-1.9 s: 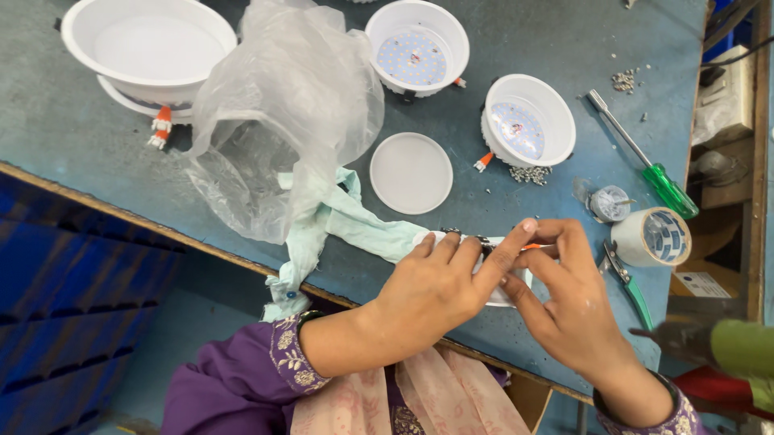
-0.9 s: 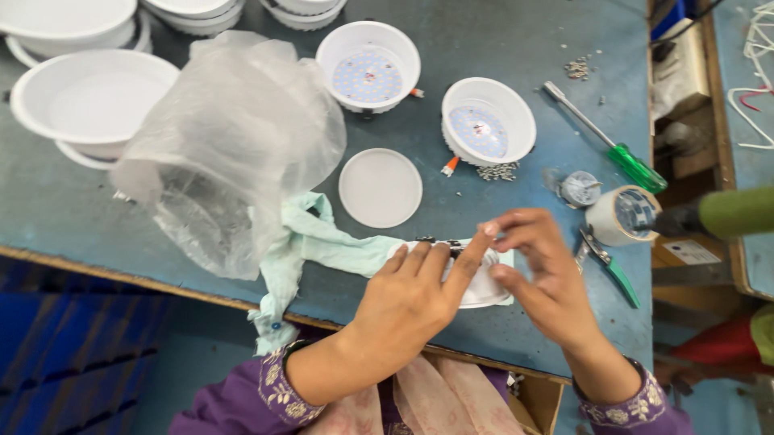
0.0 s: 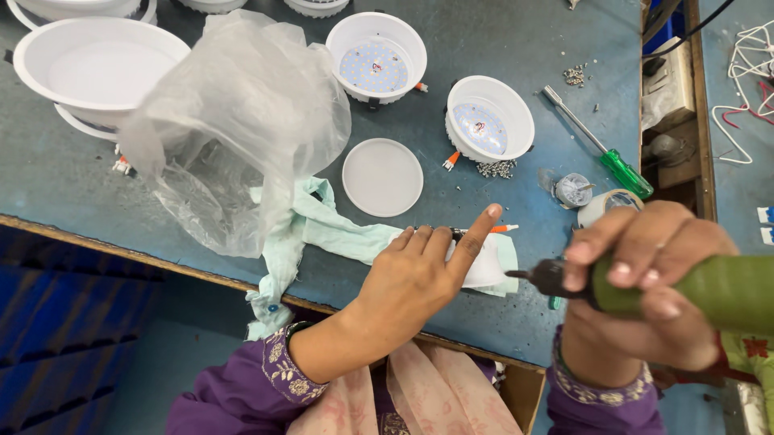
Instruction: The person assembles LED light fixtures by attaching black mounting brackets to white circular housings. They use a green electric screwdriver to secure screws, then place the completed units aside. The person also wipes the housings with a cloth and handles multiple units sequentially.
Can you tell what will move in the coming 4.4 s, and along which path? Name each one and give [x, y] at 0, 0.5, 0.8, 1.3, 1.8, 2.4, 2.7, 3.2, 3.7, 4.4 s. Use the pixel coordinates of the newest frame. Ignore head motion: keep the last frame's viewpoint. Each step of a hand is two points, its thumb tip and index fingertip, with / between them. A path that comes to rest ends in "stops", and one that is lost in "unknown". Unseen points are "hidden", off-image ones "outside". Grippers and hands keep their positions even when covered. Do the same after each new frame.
white round light fixture with diffuser and black clips: [460, 260] [457, 259] [454, 259] [463, 261] [451, 255] [458, 233] [444, 255] [442, 260] [441, 279] [429, 280]
green electric screwdriver: [671, 288] [644, 271] [635, 268] [619, 252] [667, 249] outside stops
left hand: [445, 256]/[488, 202] [452, 253]/[489, 202] [452, 255]/[488, 203] [458, 262]/[497, 209] [433, 249]/[477, 199] [424, 239]/[407, 198] [438, 288]/[435, 227] [416, 269]/[449, 220] [429, 276]/[473, 246] [416, 278]/[445, 232]
right hand: [659, 291]/[651, 279] [583, 261]/[581, 256] [574, 260]/[575, 255] [555, 257]/[564, 249] [544, 239]/[551, 232] [481, 243]/[492, 215] [464, 261]/[462, 225] [446, 298]/[467, 237] [482, 246]/[496, 231] [447, 260]/[475, 246]

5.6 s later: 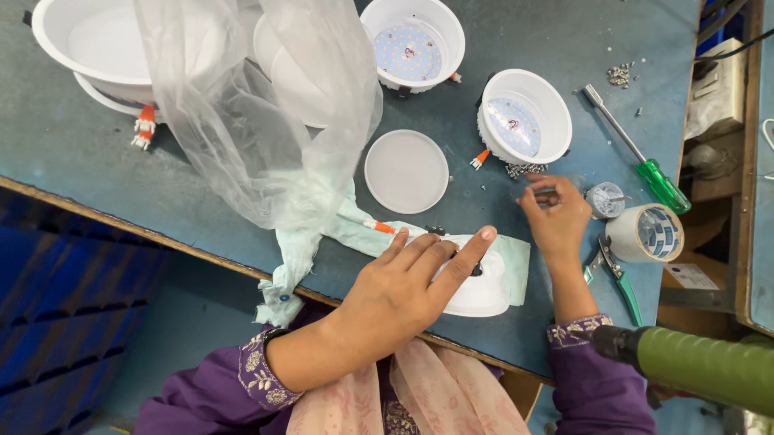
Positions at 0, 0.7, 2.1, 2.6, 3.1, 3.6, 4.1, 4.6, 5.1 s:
white round light fixture with diffuser and black clips: [457, 278] [458, 284] [464, 279] [462, 283] [457, 284] [458, 283] [460, 269] [465, 263] [465, 271]
green electric screwdriver: [695, 360] [695, 360] [695, 360] [694, 341] [683, 336] [681, 329] [674, 309] [676, 291] [684, 275]
left hand: [444, 277]/[484, 226] [465, 285]/[501, 237] [460, 281]/[506, 235] [464, 280]/[514, 238] [471, 279]/[521, 239] [473, 282]/[527, 241] [476, 272]/[524, 222] [477, 267]/[531, 221] [469, 262]/[522, 217]
right hand: [528, 188]/[534, 189] [507, 306]/[504, 295] [525, 324]/[550, 333] [763, 361]/outside [704, 335]/[745, 300] [684, 329]/[725, 292] [638, 304]/[681, 284] [642, 279]/[695, 250] [617, 247]/[667, 228]

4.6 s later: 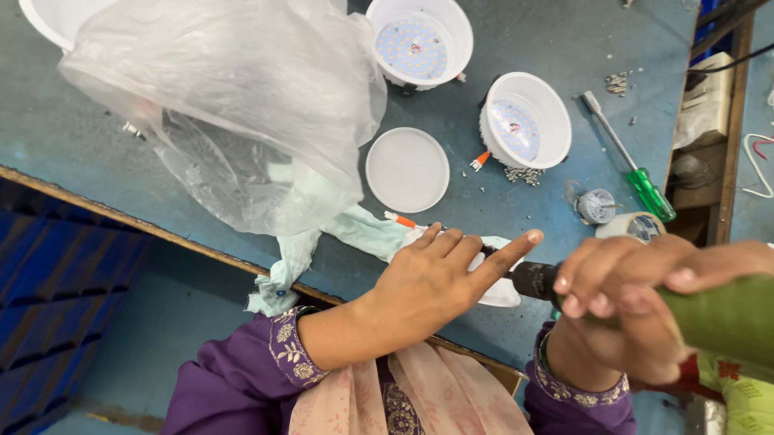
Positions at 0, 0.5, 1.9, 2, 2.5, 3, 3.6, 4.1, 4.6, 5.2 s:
white round light fixture with diffuser and black clips: [469, 268] [472, 286] [452, 229] [450, 232] [442, 192] outside [513, 7] stops
green electric screwdriver: [671, 304] [685, 293] outside stops
mint green cloth: [341, 225] [341, 225] [341, 225] [341, 225] [341, 225] [341, 225] [396, 242] [470, 286] [497, 257] [455, 268]
left hand: [475, 270]/[534, 228] [468, 264]/[526, 224] [412, 200]/[403, 157] [411, 201]/[400, 161] [398, 172]/[390, 145] outside [346, 243]/[365, 211] [500, 359]/[499, 233] [398, 268]/[446, 207] [318, 220]/[404, 171]
right hand: [638, 290]/[690, 266] [619, 260]/[668, 245] [500, 247]/[516, 215] [478, 245]/[484, 220] [529, 216]/[510, 192] [510, 251]/[487, 236] [513, 255]/[484, 239] [514, 235]/[511, 190] [539, 210]/[524, 177] [487, 224]/[475, 184]

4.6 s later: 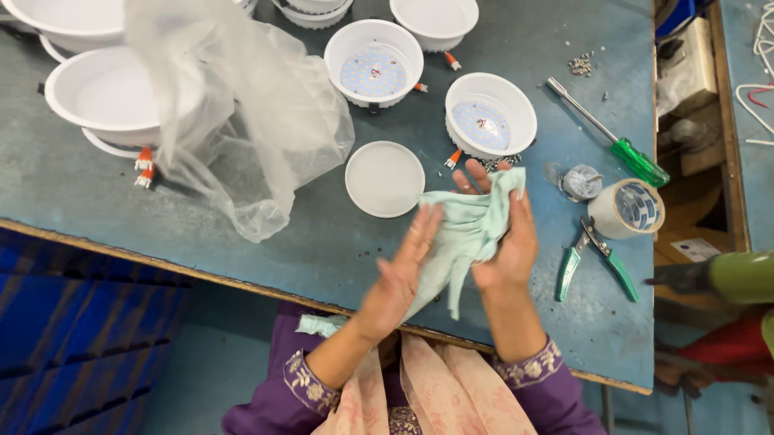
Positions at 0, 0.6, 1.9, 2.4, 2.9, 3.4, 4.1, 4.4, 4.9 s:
mint green cloth: [460, 236] [432, 255] [417, 274] [438, 268] [439, 235] [449, 245] [449, 248] [449, 248] [409, 264]
white round housing with LED board: [490, 116] [490, 116] [490, 116] [490, 116] [490, 116] [490, 116] [512, 151] [471, 235] [465, 233]
left hand: [375, 263]/[424, 205] [298, 232]/[375, 178] [394, 192]/[411, 202] [424, 235]/[430, 246] [520, 354]/[494, 256] [425, 299]/[426, 263] [403, 295]/[404, 268] [407, 295]/[409, 271] [415, 308]/[417, 289]
right hand: [515, 193]/[496, 166] [462, 214]/[447, 179] [553, 299]/[453, 233] [447, 343]/[432, 258] [512, 253]/[481, 243] [535, 219]/[562, 189] [543, 201]/[550, 196] [482, 306]/[494, 283] [479, 307]/[490, 287]

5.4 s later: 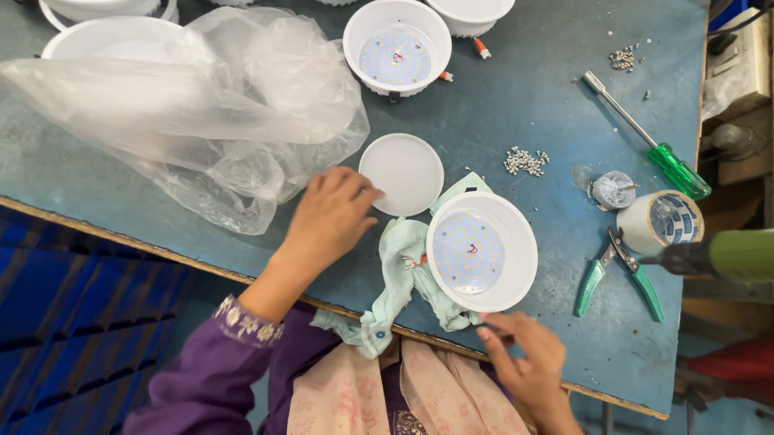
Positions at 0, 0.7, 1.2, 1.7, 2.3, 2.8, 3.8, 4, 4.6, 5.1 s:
mint green cloth: [403, 263] [403, 263] [403, 263] [403, 263] [411, 266] [394, 247] [394, 246] [393, 246] [350, 241] [348, 238]
translucent white diffuser disc: [402, 174] [371, 167] [468, 308] [472, 284] [458, 285] [472, 278] [466, 284] [456, 281] [399, 300] [398, 303]
left hand: [373, 220]/[378, 194] [331, 165]/[340, 162] [415, 358]/[433, 357] [369, 350]/[360, 326] [463, 338]/[479, 327] [396, 289]/[422, 271] [398, 272]/[414, 250] [404, 291]/[419, 267] [318, 253]/[306, 224] [363, 305]/[371, 271]
right hand: [483, 329]/[489, 317] [458, 339]/[461, 330] [574, 317]/[460, 250] [569, 308]/[469, 222] [547, 331]/[457, 234] [549, 319]/[472, 219] [522, 287]/[456, 217] [508, 281]/[448, 216] [384, 363]/[374, 284] [373, 363]/[381, 275]

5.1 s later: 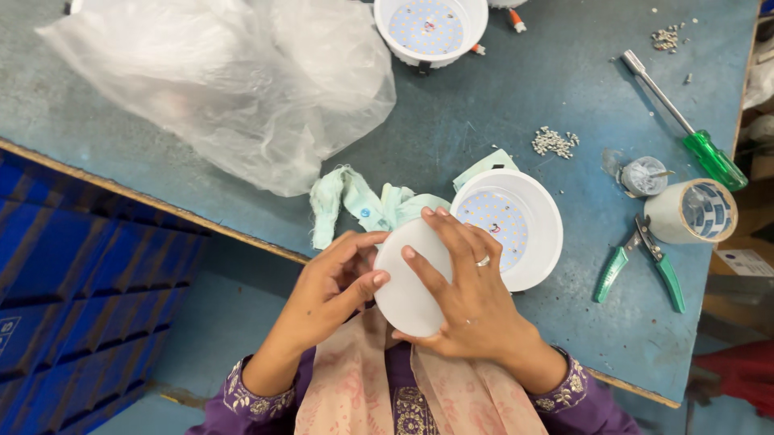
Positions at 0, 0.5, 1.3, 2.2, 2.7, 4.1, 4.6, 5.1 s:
translucent white diffuser disc: [420, 277] [450, 226] [500, 224] [497, 235] [503, 230] [501, 234] [500, 231] [507, 231]
left hand: [382, 278]/[391, 245] [403, 258]/[390, 201] [456, 262]/[443, 207] [460, 263]/[457, 226] [469, 260]/[462, 220] [469, 258]/[471, 234] [463, 246]/[463, 211] [462, 209]/[449, 203]
right hand: [389, 335]/[405, 247] [444, 298]/[517, 209] [537, 273]/[550, 194] [524, 278]/[536, 209] [544, 273]/[544, 215] [511, 294]/[503, 258] [586, 250]/[589, 221] [560, 225]/[558, 206]

